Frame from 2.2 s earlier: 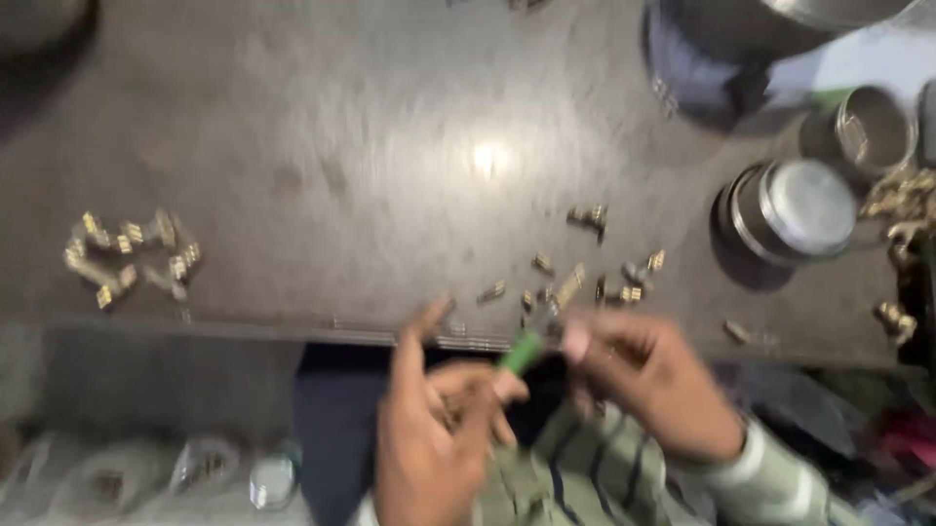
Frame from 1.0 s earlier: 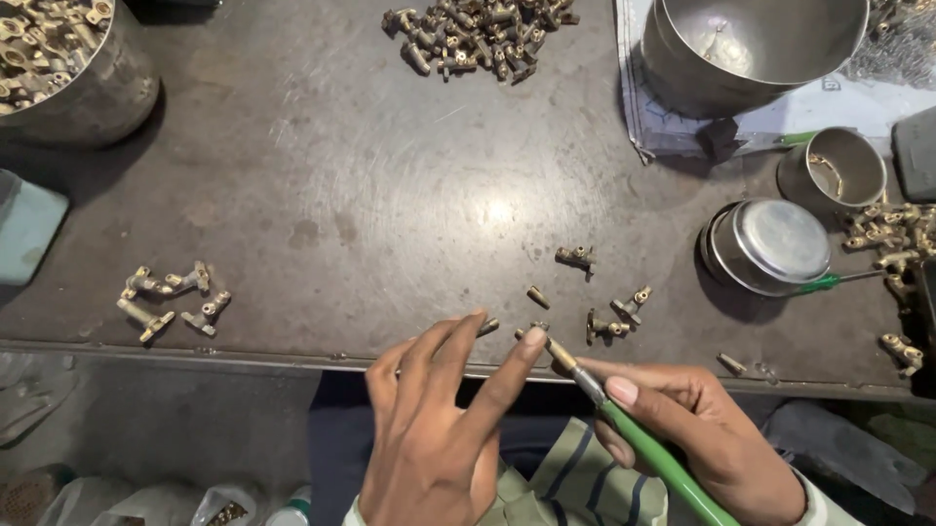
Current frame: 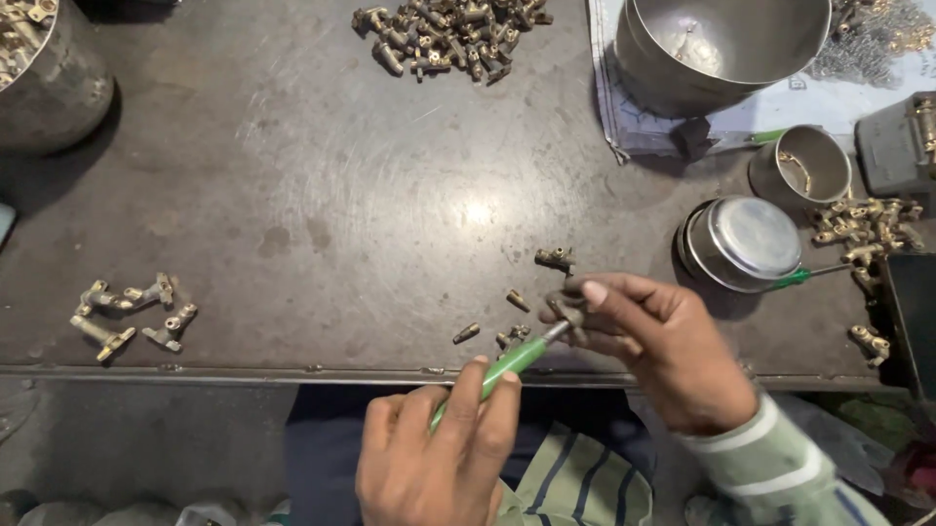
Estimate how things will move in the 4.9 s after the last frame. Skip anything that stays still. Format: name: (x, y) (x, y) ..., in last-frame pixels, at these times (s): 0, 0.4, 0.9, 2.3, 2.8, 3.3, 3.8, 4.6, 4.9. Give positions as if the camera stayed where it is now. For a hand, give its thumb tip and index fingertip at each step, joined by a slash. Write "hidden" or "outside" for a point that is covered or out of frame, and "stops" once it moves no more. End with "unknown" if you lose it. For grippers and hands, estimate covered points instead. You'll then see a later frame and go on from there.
green-handled tool: (505, 368) (486, 378) (468, 393) (509, 359) (517, 386) (501, 393) (511, 420) (476, 381) (446, 375)
brass T-shaped valve body: (570, 316) (565, 326) (549, 323) (560, 311) (577, 311) (571, 325) (630, 284) (597, 276) (733, 44)
left hand: (489, 400)/(502, 368) (447, 409)/(456, 370) (444, 406)/(434, 360) (511, 384)/(486, 339) (496, 389)/(493, 349) (478, 406)/(475, 373) (488, 414)/(506, 386) (487, 389)/(450, 353) (454, 388)/(411, 351)
right hand: (602, 287)/(575, 287) (594, 300)/(568, 296) (564, 331)/(547, 310) (580, 299)/(567, 293) (616, 287)/(593, 273) (586, 323)/(569, 309) (640, 279)/(615, 270) (619, 266)/(607, 254) (806, 94)/(840, 27)

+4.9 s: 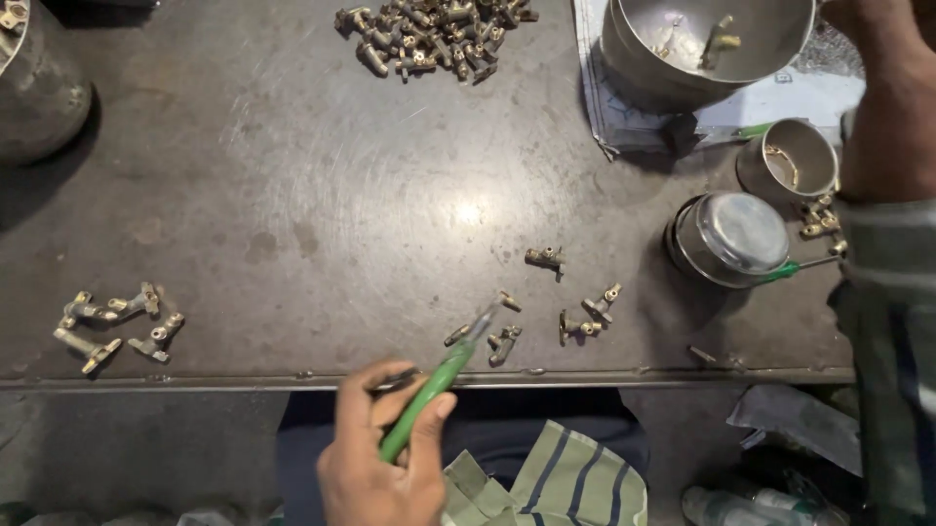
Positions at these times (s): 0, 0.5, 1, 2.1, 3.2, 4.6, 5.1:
green-handled tool: (434, 386) (358, 417) (425, 407) (492, 357) (532, 405) (523, 405) (530, 446)
brass T-shaped valve body: (717, 42) (686, 50) stops
small tapered brass plug: (456, 335) (456, 335) (535, 272) (555, 249) (641, 344) (612, 367) (621, 388)
red and orange cloth: hidden hidden hidden hidden (805, 312) (640, 384) (725, 386)
left hand: (442, 399)/(398, 362) (356, 429)/(324, 401) (420, 421)/(391, 387) (483, 382)/(451, 344) (530, 418)/(493, 375) (489, 427)/(493, 387) (516, 456)/(494, 388)
right hand: (789, 96)/(821, 28) (497, 321)/(491, 303) (556, 278)/(534, 270) (557, 294)/(526, 290) (851, 302)/(820, 269) (660, 357)/(613, 336) (761, 333)/(705, 309)

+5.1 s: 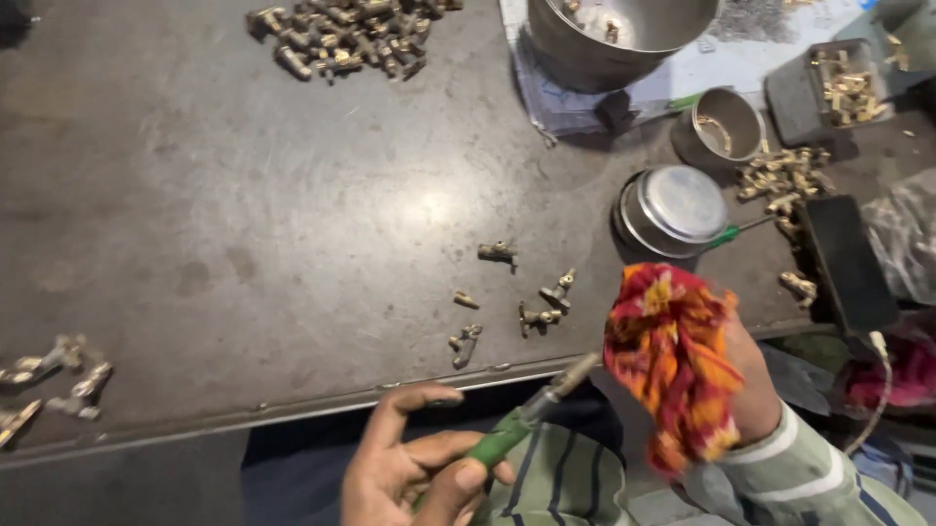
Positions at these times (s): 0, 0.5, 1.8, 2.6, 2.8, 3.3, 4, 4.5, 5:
green-handled tool: (493, 446) (450, 435) (416, 417) (394, 424) (409, 406) (391, 408) (382, 405) (404, 395) (467, 439)
brass T-shaped valve body: (499, 253) (499, 253) (499, 253) (490, 252) (502, 272) (504, 269) (513, 228) (482, 306) (528, 359)
brass T-shaped valve body: (560, 291) (560, 291) (557, 281) (518, 292) stops
small tapered brass plug: (576, 374) (521, 365) (468, 333) (444, 333) (469, 314) (446, 308) (435, 304) hidden hidden
red and orange cloth: (673, 358) (773, 251) (775, 284) stops
left hand: (478, 460)/(452, 391) (435, 451)/(404, 401) (409, 424)/(379, 394) (392, 428)/(352, 400) (413, 411)/(368, 369) (393, 414)/(354, 373) (380, 414)/(342, 373) (410, 407)/(378, 378) (448, 462)/(432, 424)
right hand: (702, 300)/(649, 284) (763, 284)/(786, 261) (580, 292)/(569, 264) (502, 242)/(501, 232) (521, 262)/(518, 259) (515, 263)/(523, 244) (532, 225)/(537, 213) (504, 319)/(501, 300) (544, 354)/(530, 337)

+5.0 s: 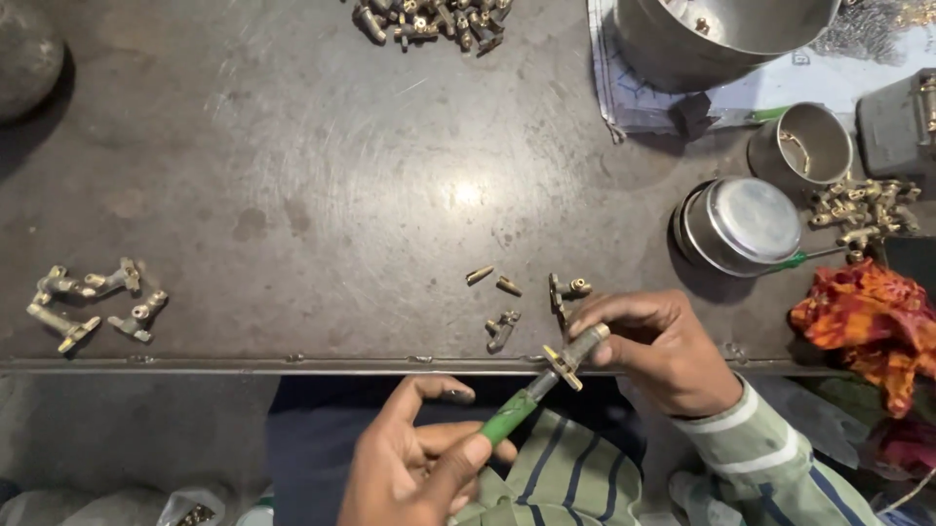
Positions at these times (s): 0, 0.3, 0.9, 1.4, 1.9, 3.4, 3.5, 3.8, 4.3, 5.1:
green-handled tool: (500, 425) (487, 386) (532, 408) (637, 451) (645, 447) (512, 387) (515, 379) (505, 393) (505, 416) (514, 401)
brass T-shaped valve body: (573, 357) (563, 332) hidden hidden hidden (625, 314) (621, 307) (595, 339) (591, 337) (666, 259)
small tapered brass plug: hidden hidden (587, 312) (556, 342) (560, 346) hidden hidden hidden hidden (594, 317)
left hand: (479, 445)/(467, 404) (455, 425)/(451, 387) (507, 414)/(488, 355) (491, 418)/(499, 338) (480, 413)/(533, 342) (475, 394)/(465, 360) (488, 399)/(471, 373) (475, 410)/(464, 378) (463, 413)/(451, 376) (496, 401)/(482, 374)
right hand: (593, 354)/(579, 335) (582, 331)/(567, 315) (582, 373)/(553, 360) (615, 401)/(583, 357) (628, 392)/(585, 366) (683, 312)/(636, 285) (682, 278)/(604, 266) (619, 330)/(608, 326) (613, 328)/(597, 309) (719, 244)/(682, 242)

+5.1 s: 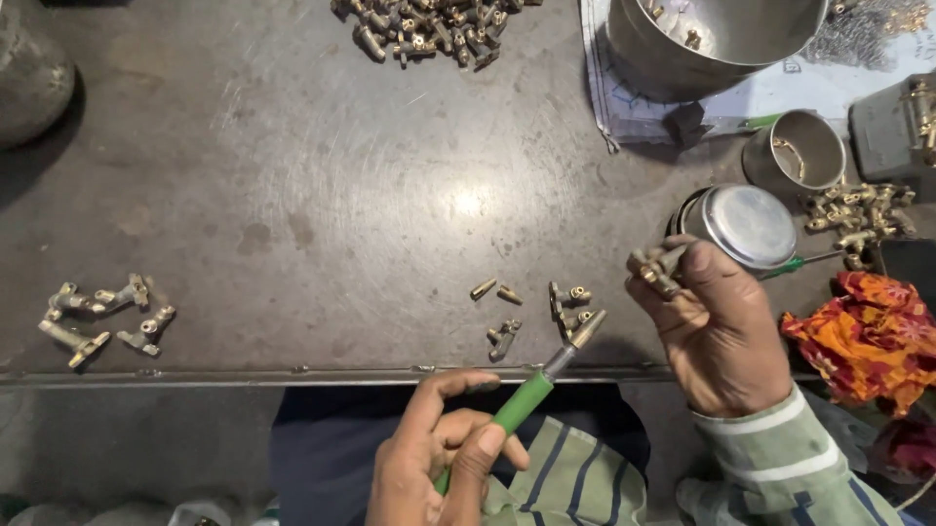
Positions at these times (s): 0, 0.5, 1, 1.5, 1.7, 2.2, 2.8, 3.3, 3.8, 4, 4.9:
green-handled tool: (510, 413) (492, 401) (522, 400) (632, 429) (629, 434) (626, 428) (458, 355) (505, 367) (492, 379) (491, 400) (512, 400)
brass T-shaped valve body: (657, 270) (578, 336) (636, 389) hidden hidden hidden (568, 339) (577, 307) (566, 326) (597, 333) (587, 320)
small tapered brass plug: (588, 329) (583, 316) (578, 303) (544, 322) (548, 338) (546, 336) (521, 251) hidden hidden hidden hidden
left hand: (493, 414)/(479, 387) (482, 444)/(477, 404) (503, 413)/(460, 340) (519, 435)/(496, 314) (528, 427)/(524, 305) (499, 407)/(523, 304) (429, 395)/(410, 350) (441, 407)/(467, 373) (444, 416)/(442, 384) (452, 414)/(434, 369) (481, 415)/(480, 380)
right hand: (707, 255)/(672, 254) (600, 329)/(583, 327) (621, 350)/(577, 345) (617, 388)/(589, 346) (621, 392)/(588, 359) (625, 382)/(577, 353) (593, 322)/(548, 285) (600, 291)/(575, 269) (592, 315)/(575, 302) (611, 324)/(583, 278) (617, 308)/(596, 292)

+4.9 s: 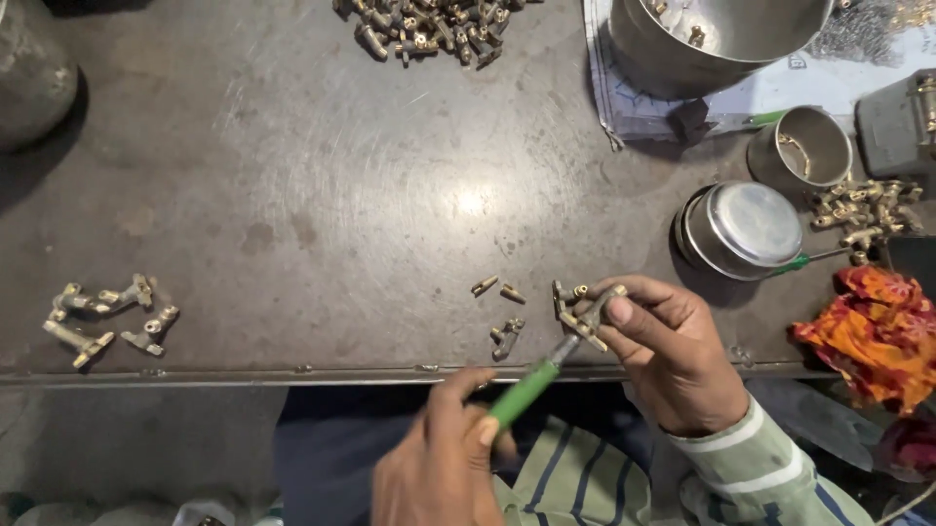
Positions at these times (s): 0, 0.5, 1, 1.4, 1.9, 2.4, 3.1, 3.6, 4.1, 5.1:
green-handled tool: (515, 400) (503, 395) (495, 409) (487, 403) (506, 393) (488, 398) (655, 200) (449, 341) (404, 388) (406, 408)
brass T-shaped valve body: (591, 320) (589, 314) (588, 341) (657, 270) (589, 324) (577, 339) (814, 25) hidden hidden hidden
left hand: (483, 415)/(483, 380) (496, 409)/(481, 366) (482, 429)/(459, 393) (474, 415)/(443, 400) (472, 421)/(469, 403) (450, 453)/(454, 411) (597, 268)/(636, 185) (435, 360)/(414, 326) (394, 415)/(359, 392) (392, 428)/(388, 411)
right hand: (621, 308)/(599, 291) (622, 304)/(589, 282) (612, 336)/(593, 316) (704, 258)/(673, 246) (622, 319)/(595, 294) (603, 343)/(585, 320) (729, 299)/(706, 293) (785, 296)/(781, 285) (513, 61)/(538, 52) (677, 309)/(686, 285)

